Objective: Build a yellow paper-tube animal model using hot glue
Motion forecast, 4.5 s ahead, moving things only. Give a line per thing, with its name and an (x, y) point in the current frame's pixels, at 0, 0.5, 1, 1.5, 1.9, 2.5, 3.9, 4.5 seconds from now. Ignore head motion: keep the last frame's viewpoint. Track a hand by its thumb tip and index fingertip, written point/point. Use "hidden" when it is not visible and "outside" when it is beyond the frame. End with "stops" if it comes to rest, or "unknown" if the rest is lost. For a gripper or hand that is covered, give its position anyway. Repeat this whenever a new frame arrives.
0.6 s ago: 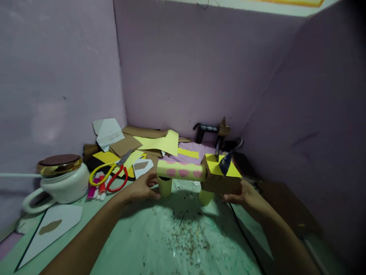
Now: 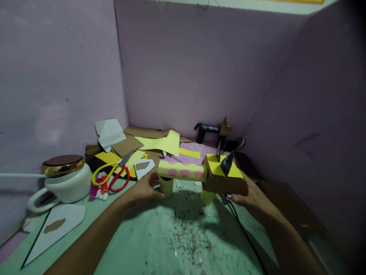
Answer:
yellow paper-tube animal with cardboard head: (206, 176) (206, 175) (207, 175) (212, 172) (224, 168) (213, 169) (193, 162) (194, 162)
short yellow paper tube: (166, 186) (166, 186) (167, 186) (167, 186) (167, 186) (167, 185) (176, 212) (205, 218)
colorful patterned hot glue gun: (227, 198) (227, 198) (227, 198) (227, 198) (227, 198) (227, 198) (227, 198) (216, 178)
left hand: (166, 198)/(171, 176) (166, 199)/(171, 176) (161, 196)/(168, 169) (168, 196)/(171, 172) unknown
right hand: (233, 196)/(223, 160) (230, 196)/(223, 161) (237, 195)/(231, 161) (250, 189)/(237, 159) (238, 198)/(227, 160) (223, 193)/(225, 163) (191, 158)/(184, 166) (215, 187)/(226, 187)

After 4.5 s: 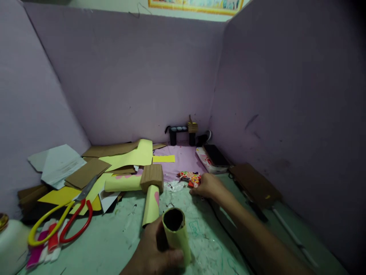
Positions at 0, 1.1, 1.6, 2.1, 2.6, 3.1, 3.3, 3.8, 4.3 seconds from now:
short yellow paper tube: (177, 235) (160, 213) (160, 217) (162, 217) (163, 218) (164, 219) (163, 219) (165, 221) (166, 222)
colorful patterned hot glue gun: (191, 180) (206, 192) (209, 204) (207, 213) (206, 217) stops
left hand: (185, 261)/(182, 234) (170, 222)/(162, 203) (168, 223)/(164, 202) (165, 226)/(163, 204) (165, 226)/(164, 204) (165, 227)/(165, 206) (167, 224)/(166, 206) (168, 221)/(168, 208) (169, 222)/(170, 208)
right hand: (190, 190)/(200, 187) (205, 210)/(202, 199) (209, 222)/(199, 208) (213, 234)/(200, 219) (211, 236)/(208, 240) (212, 238)/(214, 243) (212, 238)/(211, 241) (213, 235)/(208, 238) (211, 236)/(208, 236)

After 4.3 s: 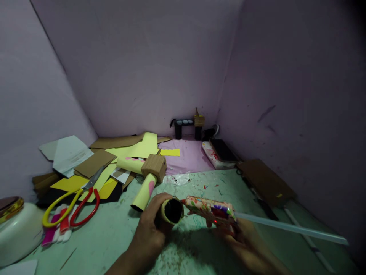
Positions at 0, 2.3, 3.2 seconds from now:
short yellow paper tube: (170, 214) (167, 207) (169, 209)
colorful patterned hot glue gun: (212, 212) (208, 229) (203, 230)
left hand: (172, 214)/(174, 201) (161, 209)/(163, 193) (164, 210)/(165, 195)
right hand: (216, 231)/(213, 231) (218, 243)/(204, 213) (216, 249)/(199, 215)

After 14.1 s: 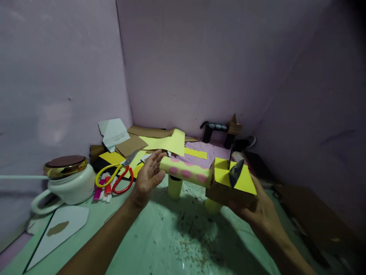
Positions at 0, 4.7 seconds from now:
short yellow paper tube: (175, 187) (166, 186)
left hand: (165, 172)/(162, 153) (172, 194)/(172, 176)
right hand: (227, 198)/(235, 169) (231, 202)/(235, 188)

